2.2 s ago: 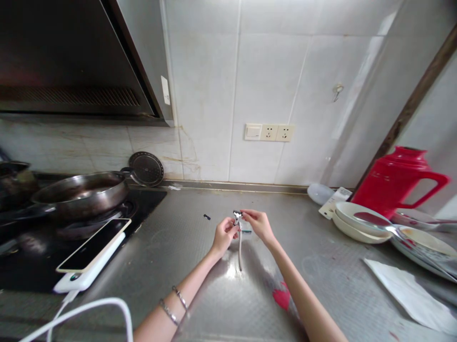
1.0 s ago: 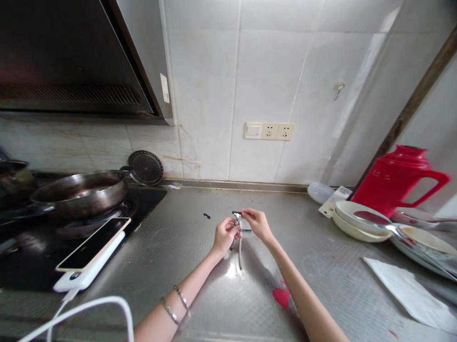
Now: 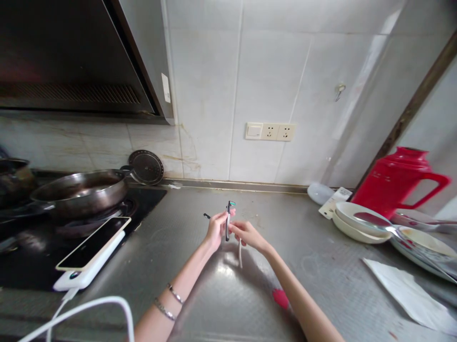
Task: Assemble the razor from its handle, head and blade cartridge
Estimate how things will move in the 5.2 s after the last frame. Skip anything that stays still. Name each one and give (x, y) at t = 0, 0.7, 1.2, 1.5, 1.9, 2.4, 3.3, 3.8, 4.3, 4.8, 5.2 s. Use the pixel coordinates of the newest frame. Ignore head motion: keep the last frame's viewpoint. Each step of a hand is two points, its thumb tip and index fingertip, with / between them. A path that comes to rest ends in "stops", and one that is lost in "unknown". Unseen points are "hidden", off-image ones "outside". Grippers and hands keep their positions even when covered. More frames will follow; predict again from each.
black razor: (228, 221) (231, 230) (234, 231) (233, 235) stops
dark green blade cartridge: (206, 216) hidden hidden hidden hidden (208, 217) (209, 216) (217, 217) (226, 219) (238, 220) (237, 220)
left hand: (229, 213)/(234, 213) (212, 210)/(216, 209) (213, 212)/(218, 210) (216, 213)/(218, 211) (210, 215)/(212, 209) (212, 219)/(207, 210) (209, 217)/(205, 207) (224, 216)/(220, 211) (241, 223)/(241, 225) (237, 224)/(236, 217) (234, 219)/(232, 213)
right hand: (229, 225)/(230, 234) (232, 236)/(235, 245) (234, 237)/(236, 239) (238, 228)/(241, 236) (251, 229)/(250, 222) (251, 233)/(249, 219) (253, 228)/(249, 220) (247, 221)/(244, 217) (238, 226)/(235, 218) (242, 220)/(241, 219) (243, 222)/(240, 222)

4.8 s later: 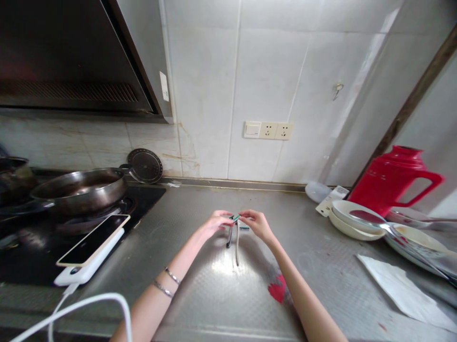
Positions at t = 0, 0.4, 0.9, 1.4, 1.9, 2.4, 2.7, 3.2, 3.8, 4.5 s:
black razor: (230, 233) (230, 233) (230, 233) (230, 233) (230, 233) (231, 226) (233, 226) (257, 221) (297, 231) (306, 238)
dark green blade cartridge: (235, 218) (234, 217) (244, 222) stops
left hand: (234, 222)/(233, 215) (232, 216)/(230, 211) (230, 215)/(227, 214) (228, 215)/(225, 213) (231, 218)/(229, 219) (231, 235)/(229, 237) (232, 234)/(231, 235) (255, 229)/(252, 231) (251, 231)/(247, 235) (239, 237)/(236, 239)
right hand: (240, 218)/(239, 216) (240, 220)/(237, 220) (250, 222)/(249, 224) (249, 225)/(249, 226) (249, 225)/(248, 226) (259, 224)/(256, 224) (261, 227)/(258, 228) (255, 219)/(254, 219) (291, 227)/(286, 226) (302, 235)/(297, 235)

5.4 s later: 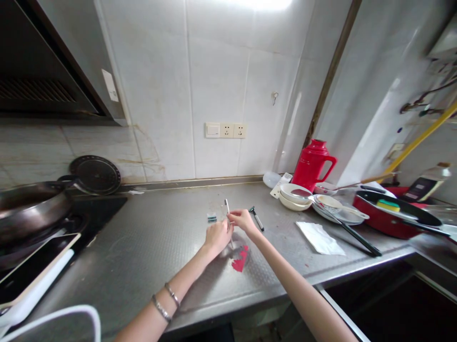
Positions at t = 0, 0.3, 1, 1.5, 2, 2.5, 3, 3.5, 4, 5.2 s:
beige toothbrush: (230, 221) (258, 208) (265, 221) (258, 221) stops
clear blade cartridge case: (212, 218) (214, 218) (212, 218) (215, 218) (227, 224) (257, 208) (269, 214) stops
dark green blade cartridge: (212, 218) (212, 218) (212, 218) (216, 218) (227, 225) (257, 208) (269, 214) stops
left hand: (231, 224)/(227, 226) (216, 220)/(213, 215) (210, 221)/(211, 212) (217, 223)/(217, 211) (228, 233)/(230, 216) (214, 229)/(215, 215) (205, 230)/(206, 219) (202, 228)/(203, 220) (186, 224)/(188, 218) (166, 228)/(168, 223)
right hand: (228, 215)/(227, 218) (257, 204)/(256, 209) (263, 216)/(263, 219) (252, 211)/(248, 207) (233, 234)/(224, 219) (265, 214)/(256, 203) (276, 217)/(266, 205) (275, 215)/(266, 205) (254, 211)/(251, 210) (230, 223)/(227, 219)

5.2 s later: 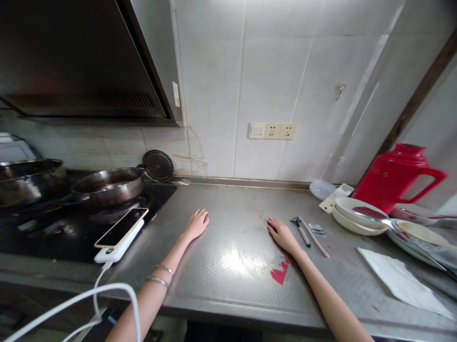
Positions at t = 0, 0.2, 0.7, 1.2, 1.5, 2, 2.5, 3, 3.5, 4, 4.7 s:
black razor: (301, 232) (301, 232) (301, 230) (301, 228) (300, 228) (278, 215) (251, 217) (234, 222) (224, 222) (224, 222) (235, 222)
left hand: (207, 218)/(209, 214) (207, 218)/(209, 214) (207, 218)/(209, 213) (208, 218)/(209, 213) (209, 213)/(212, 212) (243, 214)/(243, 217) (254, 218)/(251, 228) (236, 221)/(232, 227) (225, 219)/(223, 226) (226, 220)/(223, 224) (236, 222)/(234, 225)
right hand: (269, 227)/(265, 222) (270, 227)/(266, 222) (286, 222)/(280, 216) (304, 234)/(303, 237) (306, 237)/(303, 239) (281, 224)/(278, 224) (255, 227)/(252, 230) (258, 229)/(255, 236) (262, 234)/(258, 239) (266, 236)/(261, 238) (279, 234)/(274, 235)

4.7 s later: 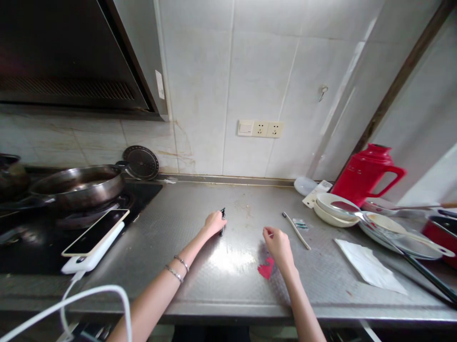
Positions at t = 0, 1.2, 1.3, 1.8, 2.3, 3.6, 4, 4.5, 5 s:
beige toothbrush: (296, 231) (293, 225) (293, 226) (240, 222) (231, 221) (231, 227) stops
clear blade cartridge case: (300, 224) (300, 224) (300, 224) (300, 224) (300, 224) hidden (296, 220) (245, 221) (237, 220)
dark green blade cartridge: (300, 224) (300, 224) (300, 224) (300, 224) (300, 224) hidden (296, 220) (245, 219) (237, 219)
right hand: (266, 231)/(261, 232) (295, 231)/(298, 236) (293, 230)/(296, 236) (240, 228)/(242, 233) (230, 226)/(233, 230) unknown

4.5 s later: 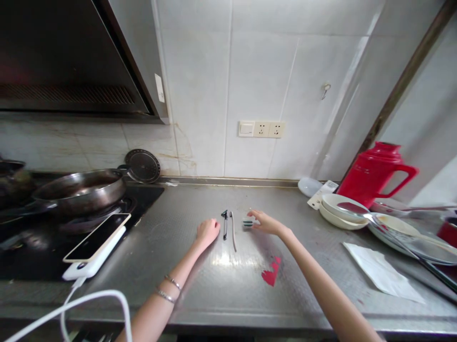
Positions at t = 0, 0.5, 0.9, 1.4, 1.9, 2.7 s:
left hand: (217, 223)/(216, 228) (217, 223)/(216, 228) (217, 224)/(216, 228) (215, 221)/(214, 223) (214, 221)/(210, 213) (227, 220)/(223, 221)
right hand: (254, 227)/(248, 218) (245, 229)/(239, 219) (246, 229)/(239, 217) (255, 219)/(250, 214) (259, 221)/(256, 216) (259, 221)/(256, 216)

